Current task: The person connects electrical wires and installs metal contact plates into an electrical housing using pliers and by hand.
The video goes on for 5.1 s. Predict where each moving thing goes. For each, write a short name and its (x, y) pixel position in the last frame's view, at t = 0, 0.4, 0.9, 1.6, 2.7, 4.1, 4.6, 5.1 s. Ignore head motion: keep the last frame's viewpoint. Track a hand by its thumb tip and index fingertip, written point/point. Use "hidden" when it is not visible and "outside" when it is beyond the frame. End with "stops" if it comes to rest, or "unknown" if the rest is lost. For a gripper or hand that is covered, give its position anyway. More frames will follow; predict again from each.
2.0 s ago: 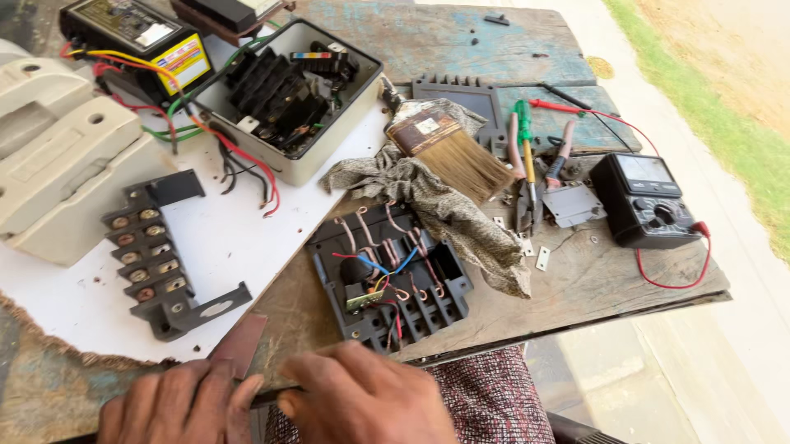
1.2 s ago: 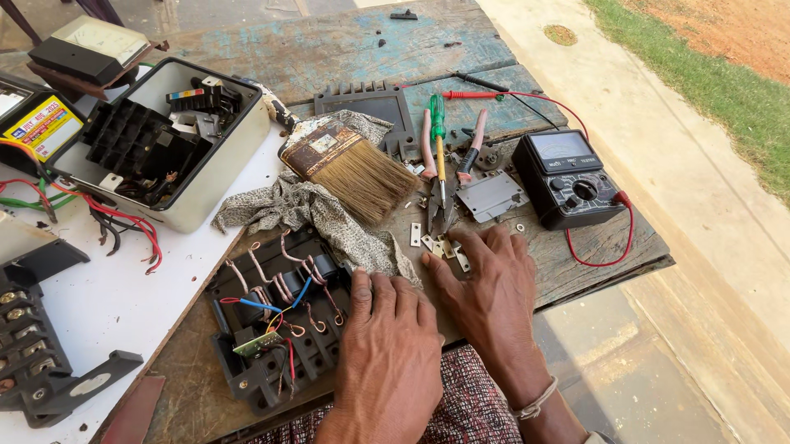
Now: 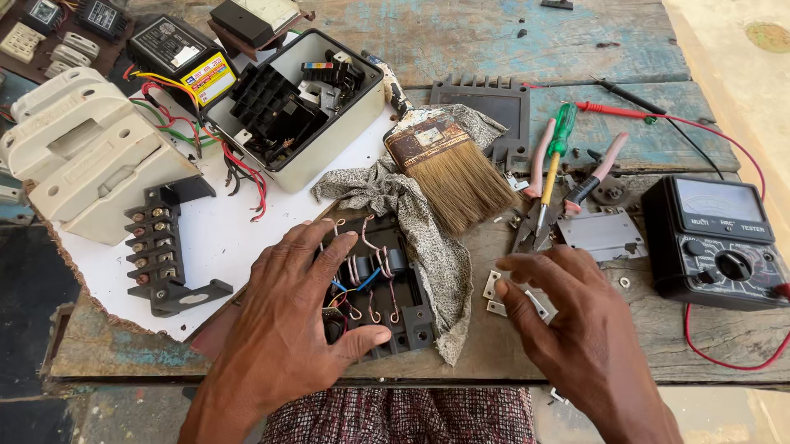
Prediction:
left hand: (384, 334)/(347, 234) (349, 385)/(341, 256) (417, 393)/(382, 282) (404, 364)/(369, 272) (320, 300)/(331, 266) (332, 295)/(339, 280) (304, 280)/(313, 267) (317, 281)/(313, 275)
right hand: (503, 286)/(507, 270) (392, 353)/(420, 292) (457, 292)/(439, 257) (390, 322)/(405, 237) (397, 296)/(389, 280) (409, 304)/(394, 284) stops

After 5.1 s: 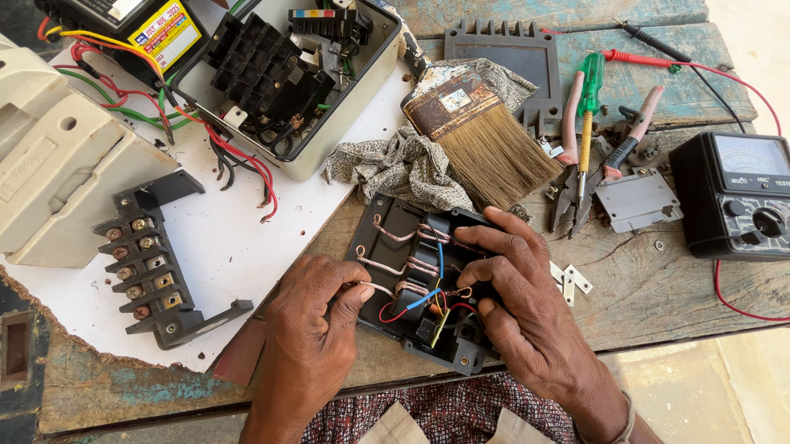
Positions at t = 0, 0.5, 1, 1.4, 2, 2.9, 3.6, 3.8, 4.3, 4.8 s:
black electrical housing with copper coils and wires: (426, 281) (430, 280) (434, 280) (434, 278) (433, 276) (435, 274) (441, 295) (441, 295) (425, 294) (412, 286)
pliers with pink handles: (589, 170) (589, 170) (589, 170) (589, 170) (599, 164) (677, 186) (754, 332) (690, 304) (620, 323) (590, 320)
left hand: (372, 287)/(365, 279) (437, 308)/(431, 284) (451, 300)/(447, 296) (451, 301)/(454, 292) (449, 291)/(457, 271) (553, 304)/(553, 249) outside/(755, 330) outside/(709, 307) (505, 379)/(423, 268) (495, 362)/(437, 278)
right hand: (488, 305)/(468, 287) (501, 308)/(480, 259) (491, 320)/(518, 278) (495, 319)/(511, 283) (581, 220)/(604, 202) (764, 218)/(735, 197) outside (707, 334)/(695, 327) (660, 372)/(631, 336) (695, 370)/(625, 324)

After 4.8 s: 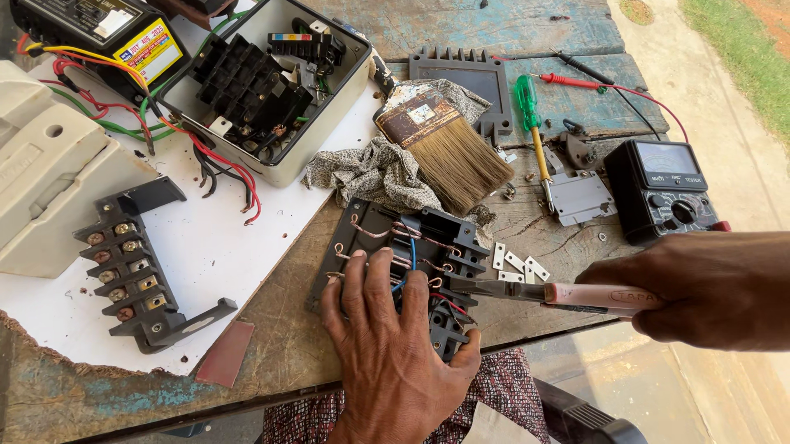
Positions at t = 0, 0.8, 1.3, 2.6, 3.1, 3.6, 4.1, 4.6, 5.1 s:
black electrical housing with copper coils and wires: (397, 274) (370, 285) (364, 278) (359, 280) (359, 283) (359, 280) (364, 278) (372, 277) (371, 281)
pliers with pink handles: (549, 294) (492, 262) (462, 241) (495, 276) (500, 281) (496, 297) (537, 323) (549, 337) (509, 329)
left hand: (474, 341)/(418, 269) (438, 361)/(366, 270) (432, 364)/(378, 274) (429, 362)/(374, 286) (428, 365)/(378, 297) (434, 370)/(378, 296) (378, 333)/(384, 308) (378, 334)/(378, 300) (425, 373)/(377, 268)
right hand: (634, 327)/(578, 299) (589, 259)/(527, 227) (561, 200)/(499, 199) (543, 291)/(524, 271) (554, 303)/(544, 287) (551, 326)/(521, 281) (587, 350)/(548, 306) (584, 367)/(561, 328) (560, 362)/(539, 320)

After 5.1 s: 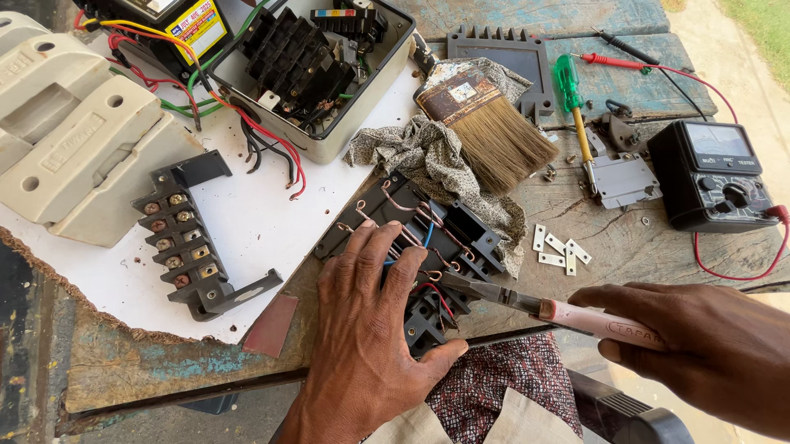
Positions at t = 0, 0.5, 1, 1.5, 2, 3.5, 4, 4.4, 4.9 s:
black electrical housing with copper coils and wires: (410, 257) (400, 258) (397, 256) (399, 253) (401, 255) (412, 254) (419, 257) (423, 257) (425, 263)
pliers with pink handles: (546, 310) (530, 292) (523, 325) (514, 325) (508, 325) (507, 319) (501, 320) (496, 323) (489, 330)
left hand: (461, 351)/(414, 246) (450, 344)/(407, 259) (447, 344)/(405, 250) (455, 352)/(390, 234) (452, 340)/(401, 246) (475, 338)/(420, 248) (463, 320)/(425, 241) (463, 323)/(427, 243) (465, 325)/(429, 246)
right hand: (598, 344)/(573, 304) (614, 334)/(590, 300) (580, 396)/(541, 324) (569, 402)/(549, 378) (554, 403)/(523, 358) (568, 375)/(537, 340) (599, 418)/(580, 384) (564, 387)/(530, 324) (560, 383)/(511, 334)

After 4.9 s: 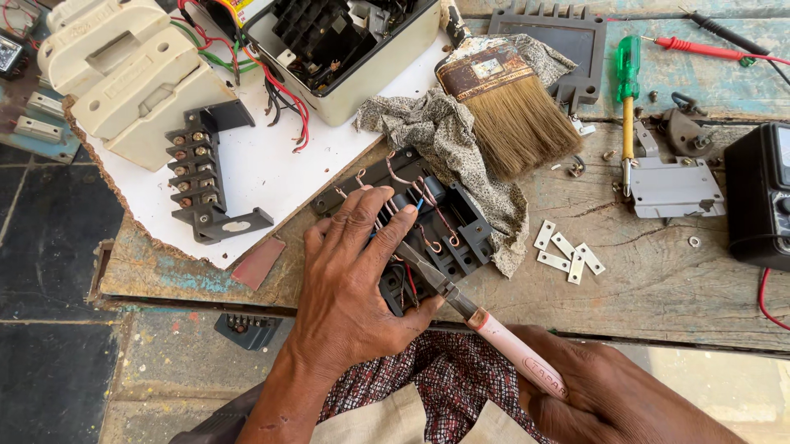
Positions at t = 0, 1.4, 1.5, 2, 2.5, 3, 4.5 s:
black electrical housing with copper coils and wires: (405, 227) (441, 232) (440, 234) (441, 228) (441, 224) stops
pliers with pink handles: (476, 318) (555, 299) (540, 286) (550, 265) (541, 273) (539, 277) (587, 326)
left hand: (437, 301)/(410, 210) (423, 254)/(433, 246) (423, 254)/(433, 244) (441, 249)/(449, 237) (446, 242)/(451, 237) (450, 241)/(453, 239) (429, 255)/(450, 226)
right hand: (533, 395)/(504, 331) (534, 362)/(543, 306) (509, 333)/(526, 283) (507, 301)/(537, 261) (509, 303)/(534, 255) (502, 304)/(519, 256) (582, 381)/(581, 328)

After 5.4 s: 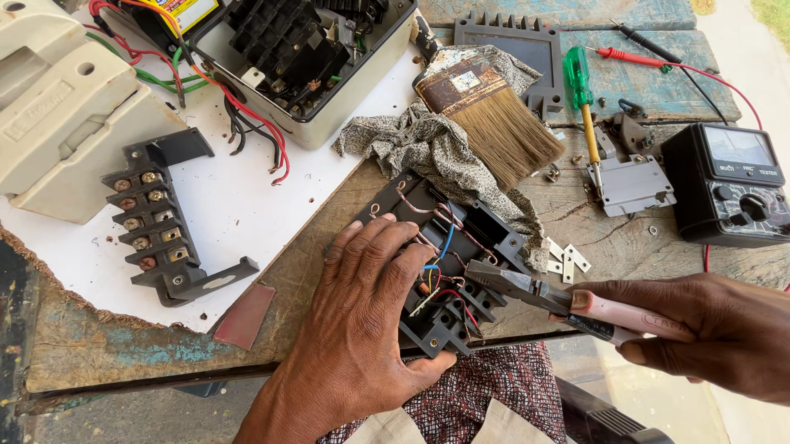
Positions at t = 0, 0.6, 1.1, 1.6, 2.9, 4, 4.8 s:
black electrical housing with copper coils and wires: (427, 261) (422, 266) (410, 265) (411, 267) (414, 261) (420, 268) (418, 267)
pliers with pink handles: (574, 307) (564, 258) (544, 243) (526, 242) (527, 244) (572, 356) (571, 375)
left hand: (451, 364)/(426, 244) (429, 364)/(420, 254) (411, 363)/(410, 248) (409, 367)/(386, 246) (410, 361)/(421, 263) (420, 300)/(427, 296) (429, 295)/(426, 303)
right hand: (621, 351)/(578, 297) (653, 268)/(562, 237) (642, 223)/(531, 225) (623, 203)/(524, 227) (636, 201)/(545, 203) (606, 401)/(566, 352) (609, 427)/(559, 373)

